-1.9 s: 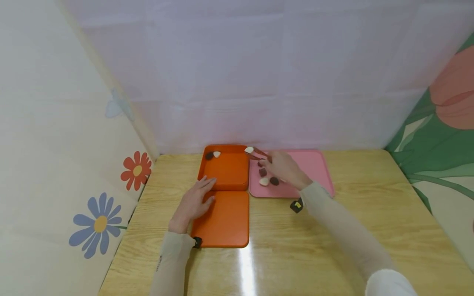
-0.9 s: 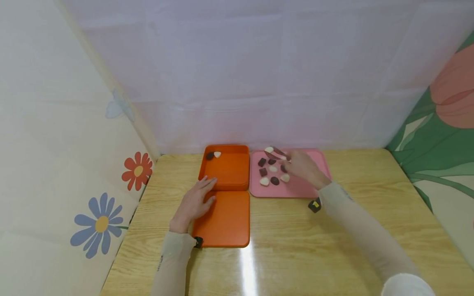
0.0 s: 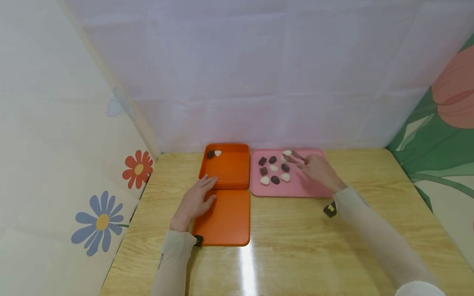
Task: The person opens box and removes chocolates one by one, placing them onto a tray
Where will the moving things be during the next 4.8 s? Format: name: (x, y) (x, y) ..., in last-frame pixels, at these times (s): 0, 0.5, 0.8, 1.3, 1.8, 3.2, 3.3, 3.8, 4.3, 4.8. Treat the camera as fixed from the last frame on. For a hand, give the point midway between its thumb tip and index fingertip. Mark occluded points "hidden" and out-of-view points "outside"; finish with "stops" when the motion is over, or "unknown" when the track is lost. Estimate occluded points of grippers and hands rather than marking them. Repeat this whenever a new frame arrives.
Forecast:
brown tongs: (297, 159) (302, 162) (304, 162) (305, 160) (298, 160) (263, 146) (260, 146) (246, 148) (239, 149) (233, 148)
right hand: (292, 167) (297, 171) (299, 170) (302, 164) (293, 166) (256, 150) (252, 151) (241, 157) (232, 154) (228, 156)

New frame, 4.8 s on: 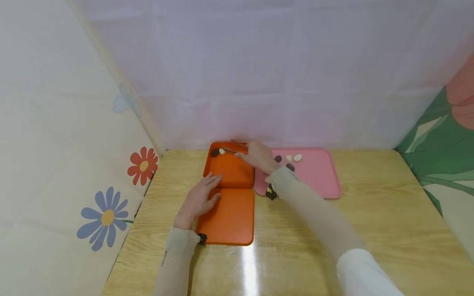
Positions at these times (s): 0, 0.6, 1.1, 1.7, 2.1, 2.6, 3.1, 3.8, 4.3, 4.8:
brown tongs: (237, 147) (233, 152) (230, 155) (229, 155) (230, 154) (230, 154) (230, 153) (238, 155) (246, 159) (254, 163)
white heart-shaped chocolate: (221, 151) (221, 151) (221, 151) (223, 151) (223, 150) (223, 149) (221, 149) (227, 150) (235, 152) (243, 155)
right hand: (232, 155) (228, 161) (225, 163) (223, 163) (224, 164) (224, 162) (226, 163) (233, 165) (242, 168) (251, 173)

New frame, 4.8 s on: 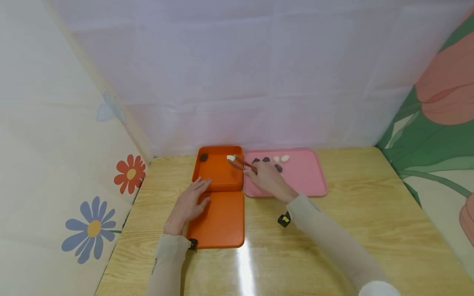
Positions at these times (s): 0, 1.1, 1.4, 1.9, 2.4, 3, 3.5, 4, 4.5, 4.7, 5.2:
brown tongs: (242, 164) (265, 166) (272, 167) (283, 169) (292, 171) (297, 174) (297, 175) (297, 174) (294, 169) (289, 168) (277, 164)
white heart-shaped chocolate: (231, 158) (254, 158) (260, 159) (271, 160) (281, 163) (287, 165) stops
right hand: (240, 175) (261, 173) (266, 175) (280, 181) (290, 184) (294, 184) (294, 185) (294, 184) (290, 178) (285, 176) (271, 169)

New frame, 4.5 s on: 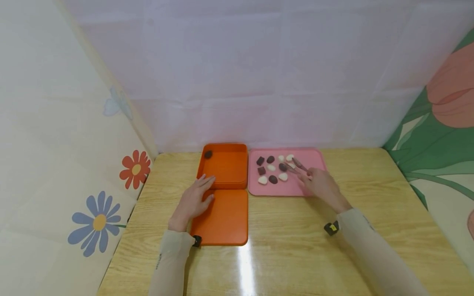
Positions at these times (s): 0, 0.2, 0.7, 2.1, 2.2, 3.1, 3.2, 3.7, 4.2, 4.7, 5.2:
brown tongs: (298, 169) (294, 167) (282, 163) (238, 151) (237, 149) (230, 148) (228, 148) (223, 154) (220, 158) stops
right hand: (294, 178) (290, 176) (276, 168) (233, 157) (231, 157) (224, 157) (223, 157) (218, 159) (216, 163) (216, 167) (215, 167)

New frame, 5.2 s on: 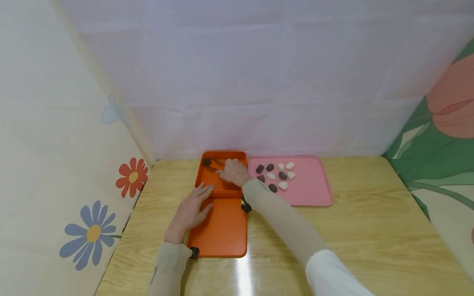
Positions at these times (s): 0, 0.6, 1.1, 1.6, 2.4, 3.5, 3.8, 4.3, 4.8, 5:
brown tongs: (217, 166) (215, 164) (215, 163) (215, 163) (220, 163) (234, 167) (240, 168) (251, 172) (261, 177) (266, 179)
dark oval chocolate: (207, 162) (207, 162) (207, 161) (209, 160) (214, 159) (225, 161) (230, 162) (240, 166) (251, 170) (256, 173)
right hand: (214, 175) (211, 173) (210, 171) (210, 172) (216, 170) (230, 175) (236, 176) (247, 182) (258, 187) (260, 185)

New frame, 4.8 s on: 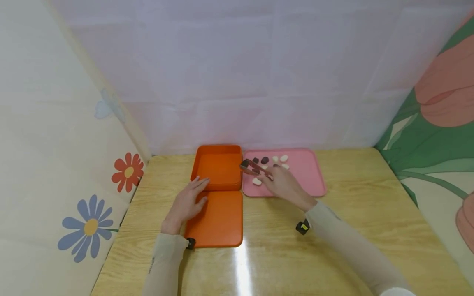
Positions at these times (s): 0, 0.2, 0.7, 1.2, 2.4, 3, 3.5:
brown tongs: (256, 169) (260, 172) (271, 173) (283, 176) (296, 181) stops
dark oval chocolate: (245, 163) (250, 165) (261, 165) (272, 168) (286, 173) stops
right hand: (252, 180) (254, 178) (265, 177) (278, 185) (294, 191) stops

